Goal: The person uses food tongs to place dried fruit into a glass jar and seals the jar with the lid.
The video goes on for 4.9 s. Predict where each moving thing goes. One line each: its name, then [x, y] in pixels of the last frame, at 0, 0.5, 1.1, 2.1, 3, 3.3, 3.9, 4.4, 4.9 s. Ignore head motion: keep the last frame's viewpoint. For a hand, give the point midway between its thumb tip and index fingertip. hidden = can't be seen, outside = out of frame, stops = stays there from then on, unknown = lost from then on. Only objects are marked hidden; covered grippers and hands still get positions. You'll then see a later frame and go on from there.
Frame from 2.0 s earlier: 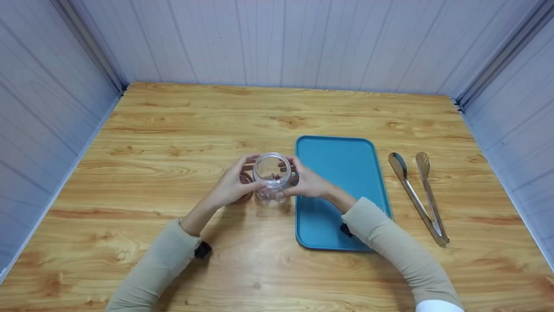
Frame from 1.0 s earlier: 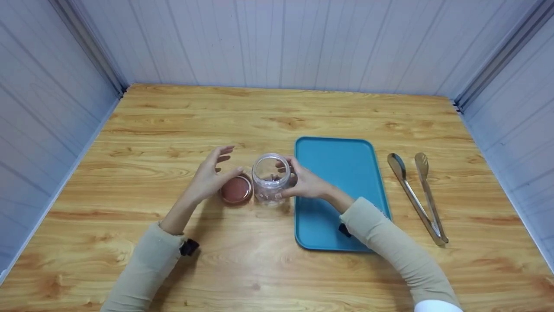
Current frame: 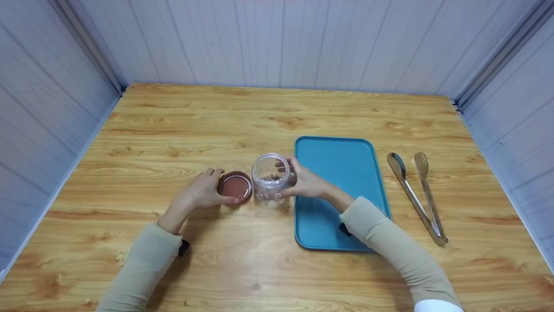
clear glass jar with dried fruit: [271, 179] [271, 179] [271, 179] [289, 172] [303, 174] [308, 176] [307, 179] [303, 180] [299, 184]
reddish-brown jar lid: [235, 187] [235, 188] [235, 188] [232, 178] [234, 170] [228, 164] [232, 174] [249, 180] [264, 183]
left hand: [228, 184] [230, 188] [229, 188] [228, 179] [230, 165] [222, 161] [228, 161] [250, 173] [267, 178]
right hand: [275, 175] [272, 175] [271, 175] [288, 166] [303, 168] [306, 171] [305, 176] [301, 180] [296, 185]

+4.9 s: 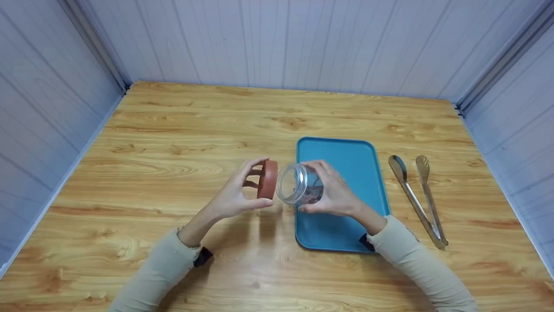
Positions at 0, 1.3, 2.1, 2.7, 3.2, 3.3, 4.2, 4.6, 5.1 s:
reddish-brown jar lid: [267, 180] [284, 181] [287, 182] stops
left hand: [269, 177] [288, 179] stops

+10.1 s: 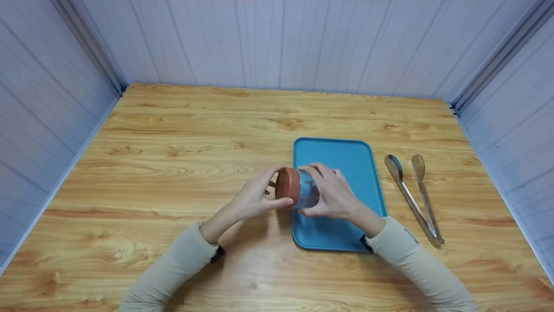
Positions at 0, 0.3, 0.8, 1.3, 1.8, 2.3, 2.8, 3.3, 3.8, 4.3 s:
clear glass jar with dried fruit: [306, 189] [305, 189] [305, 190] [306, 190] [305, 190] [307, 190] [310, 188] [309, 189] [302, 197] [292, 200]

